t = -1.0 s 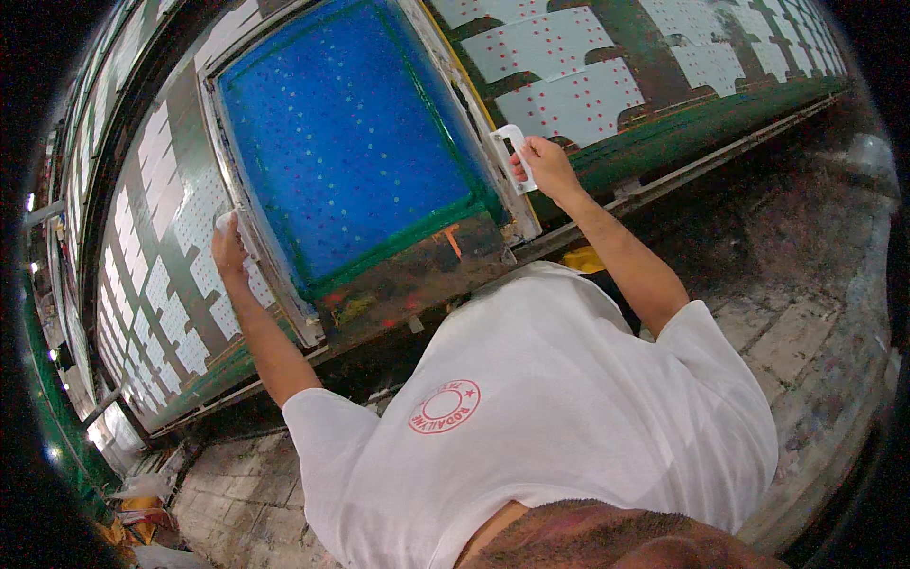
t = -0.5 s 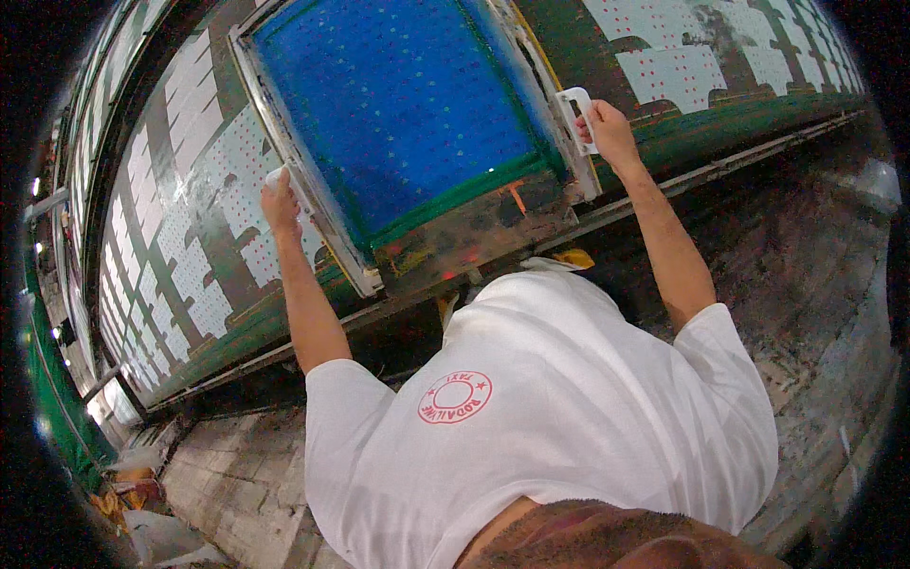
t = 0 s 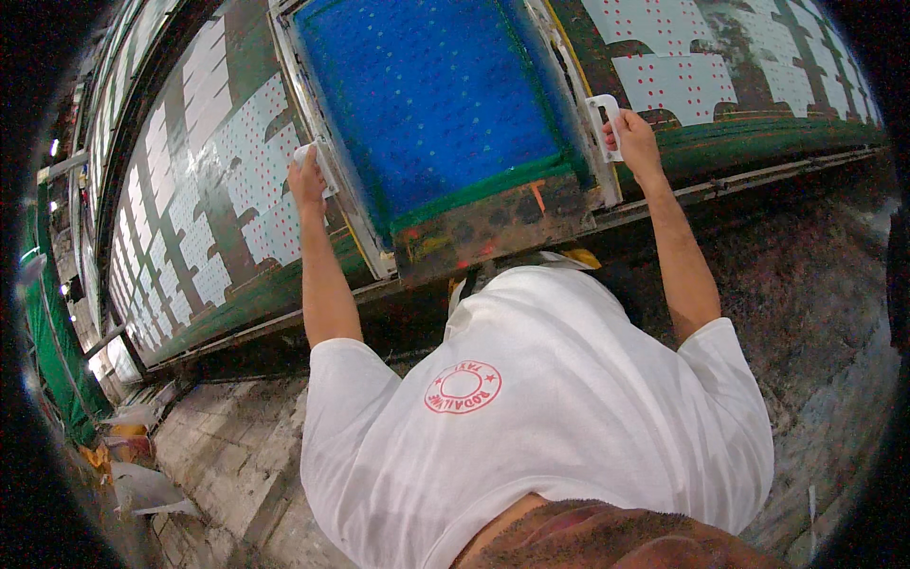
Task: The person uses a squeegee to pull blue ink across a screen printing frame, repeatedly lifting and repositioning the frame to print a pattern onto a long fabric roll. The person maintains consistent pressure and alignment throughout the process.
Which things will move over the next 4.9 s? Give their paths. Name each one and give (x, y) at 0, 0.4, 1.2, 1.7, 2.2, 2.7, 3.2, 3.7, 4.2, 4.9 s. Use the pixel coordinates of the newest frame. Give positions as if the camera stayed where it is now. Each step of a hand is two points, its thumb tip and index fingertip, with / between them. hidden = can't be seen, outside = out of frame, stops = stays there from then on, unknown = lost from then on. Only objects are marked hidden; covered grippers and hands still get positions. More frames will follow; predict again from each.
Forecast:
blue mesh screen printing frame: (434, 107) (445, 102) (457, 101) (445, 84) (445, 99) (445, 99) (448, 108) (450, 98) (452, 94) (449, 106)
paint-stained wooden squeegee: (491, 228) (495, 226) (483, 210) (446, 119) (391, 1) outside outside (461, 103) (481, 201) (497, 228)
left hand: (311, 147)/(312, 155) (320, 141)/(326, 150) (338, 137)/(329, 144) (343, 139)/(335, 146) (337, 153)/(330, 156) (335, 153)/(328, 160) (335, 158)/(327, 160) (337, 144)/(331, 147) (341, 133)/(331, 141) (332, 143)/(317, 151)
right hand: (615, 115)/(607, 120) (617, 114)/(611, 114) (520, 225)/(491, 200) (472, 118)/(455, 104) outside outside outside (469, 111)/(473, 99) (502, 206)/(481, 187) (515, 244)/(494, 223)

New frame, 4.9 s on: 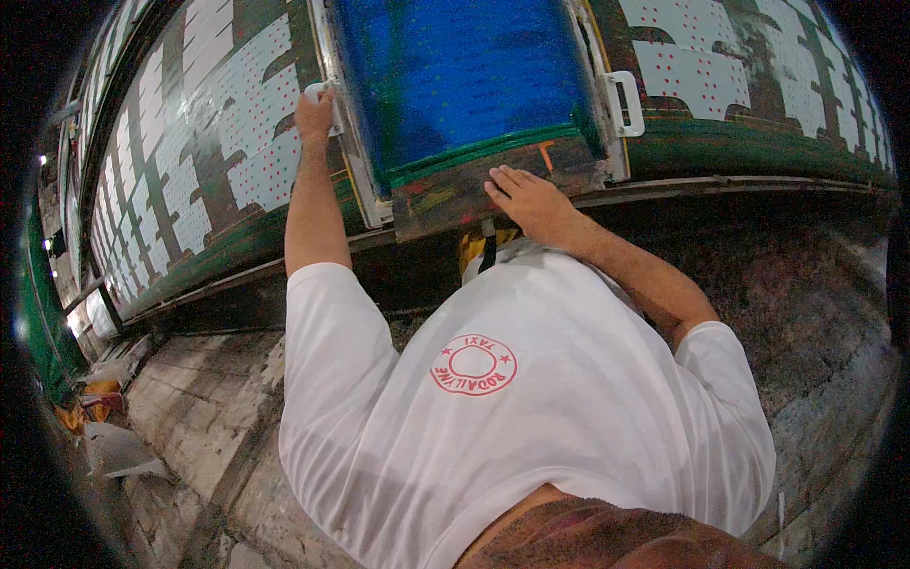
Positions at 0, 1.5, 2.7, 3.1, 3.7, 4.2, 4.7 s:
blue mesh screen printing frame: (458, 64) (534, 36) (660, 44) (664, 50) (631, 52) (656, 50) (667, 41)
paint-stained wooden squeegee: (495, 189) (590, 159) (703, 148) (706, 150) (705, 148) (701, 142) (708, 133)
left hand: (332, 89)/(315, 96) (359, 50)/(342, 56) (524, 31)/(501, 36) (528, 28)/(509, 34) (527, 34)/(500, 38) (547, 30)/(521, 34) (552, 25)/(534, 30)
right hand: (512, 207)/(493, 183) (693, 80)/(691, 88) (762, 99)/(756, 102) (764, 103)/(757, 106) (758, 131)/(759, 114) (724, 164)/(709, 137) (723, 144)/(710, 119)

